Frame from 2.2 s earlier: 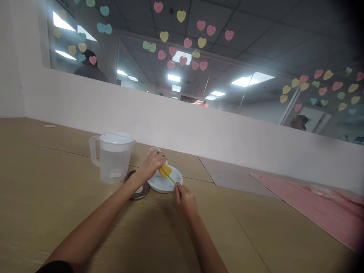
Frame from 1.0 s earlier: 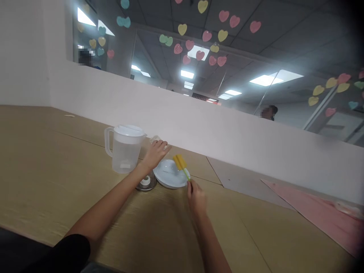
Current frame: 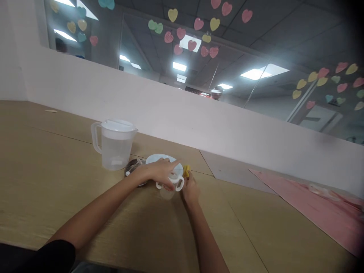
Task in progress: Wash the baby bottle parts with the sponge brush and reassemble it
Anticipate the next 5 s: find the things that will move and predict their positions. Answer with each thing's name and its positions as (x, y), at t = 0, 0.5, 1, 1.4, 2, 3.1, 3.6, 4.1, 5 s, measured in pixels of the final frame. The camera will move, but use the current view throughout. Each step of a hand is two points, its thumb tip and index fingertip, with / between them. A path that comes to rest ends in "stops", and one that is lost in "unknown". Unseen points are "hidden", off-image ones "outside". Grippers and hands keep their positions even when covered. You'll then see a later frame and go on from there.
clear baby bottle with white handles: (169, 187) (170, 188) (171, 191) (163, 202) (160, 202) (171, 198) (171, 199) (171, 196) (171, 192)
left hand: (173, 189)/(182, 160) (171, 195)/(181, 175) (150, 160)/(148, 160) (168, 205)/(180, 189) (156, 204)/(168, 199) (173, 193)/(177, 183) (176, 194)/(170, 185) (175, 197)/(174, 184) unknown
right hand: (187, 178)/(188, 171) (182, 180)/(182, 169) (178, 180)/(181, 169) (186, 178)/(182, 171) (188, 178)/(183, 173) (182, 179)/(178, 179) (188, 177)/(184, 174) (184, 176)/(181, 175) (192, 174)/(191, 170)

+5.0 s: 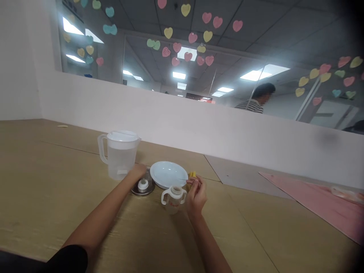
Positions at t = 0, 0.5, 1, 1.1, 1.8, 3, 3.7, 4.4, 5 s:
clear silicone nipple with straw: hidden hidden hidden (157, 156) (167, 169) (168, 170) (174, 175) (179, 176) (178, 174)
thin wire straw brush: (184, 180) (182, 183) (178, 182) (178, 182) (171, 181) (172, 180) (178, 181) (183, 179) (185, 180)
right hand: (196, 180)/(194, 176) (195, 180)/(191, 177) (191, 182)/(191, 175) (189, 184)/(189, 176) (171, 204)/(166, 204) (174, 203)/(167, 199) (183, 194)/(179, 187) (189, 186)/(183, 181) (192, 183)/(188, 189)

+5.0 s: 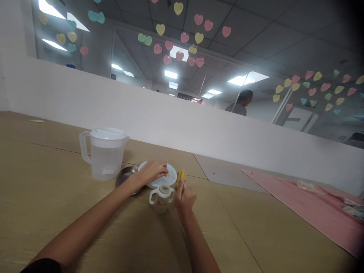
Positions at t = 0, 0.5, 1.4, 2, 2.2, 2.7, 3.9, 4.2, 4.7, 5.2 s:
white screw collar ring: (131, 184) (131, 184) (131, 184) (131, 184) (131, 184) hidden (130, 185) (152, 164) (172, 183) (171, 184)
clear silicone nipple with straw: (167, 173) (166, 171) (155, 175) (155, 176) (165, 170) (178, 178) (164, 189) (166, 185) (171, 178) (170, 179)
left hand: (167, 174)/(166, 177) (166, 171)/(165, 173) (151, 170)/(152, 171) (154, 170)/(158, 171) (160, 166)/(163, 167) (171, 179)/(172, 183) (130, 181)/(131, 178) (148, 162)/(148, 163) (172, 175)/(169, 177) (169, 173)/(167, 175)
right hand: (181, 181)/(177, 187) (177, 184)/(174, 191) (191, 182)/(186, 194) (187, 176)/(181, 184) (185, 177)/(179, 185) (181, 179)/(177, 185) (184, 177)/(179, 183) (171, 183)/(176, 173) (166, 186)/(176, 174) (166, 188)/(175, 175)

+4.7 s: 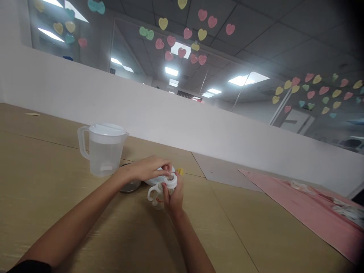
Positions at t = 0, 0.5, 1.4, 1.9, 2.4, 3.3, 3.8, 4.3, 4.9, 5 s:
white screw collar ring: (171, 180) (171, 182) (174, 182) (175, 183) (171, 188) (178, 189) (172, 181) (166, 182) (159, 185) (158, 185)
clear silicone nipple with straw: (170, 175) (169, 176) (172, 176) (174, 178) (168, 182) (177, 183) (173, 176) (168, 177) (162, 179) (160, 180)
left hand: (172, 173)/(169, 174) (169, 171)/(166, 172) (171, 187)/(176, 176) (174, 185)/(172, 178) (168, 186)/(171, 181) (165, 178)/(168, 183) (158, 194)/(168, 177) (159, 196)/(159, 182) (158, 196)/(156, 181) (157, 195)/(155, 179)
right hand: (165, 183)/(176, 171) (165, 185)/(175, 172) (168, 185)/(180, 174) (169, 185)/(181, 174) (164, 188)/(176, 178) (171, 194)/(183, 180) (168, 178)/(177, 177) unknown

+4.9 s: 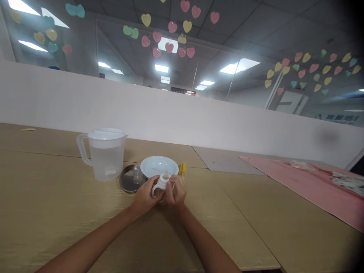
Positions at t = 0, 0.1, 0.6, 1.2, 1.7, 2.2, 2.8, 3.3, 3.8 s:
left hand: (165, 192)/(161, 178) (164, 191)/(160, 176) (163, 190)/(163, 175) (161, 190)/(161, 177) (161, 192)/(160, 175) (161, 193)/(159, 174) (161, 192)/(159, 173) (141, 172)/(141, 164) (138, 175)/(139, 167)
right hand: (170, 183)/(167, 184) (168, 184)/(166, 185) (170, 184)/(170, 178) (165, 181)/(169, 169) (162, 181)/(166, 170) (159, 178)/(167, 172) (160, 181)/(167, 174) (160, 183)/(169, 171) (166, 181)/(173, 172)

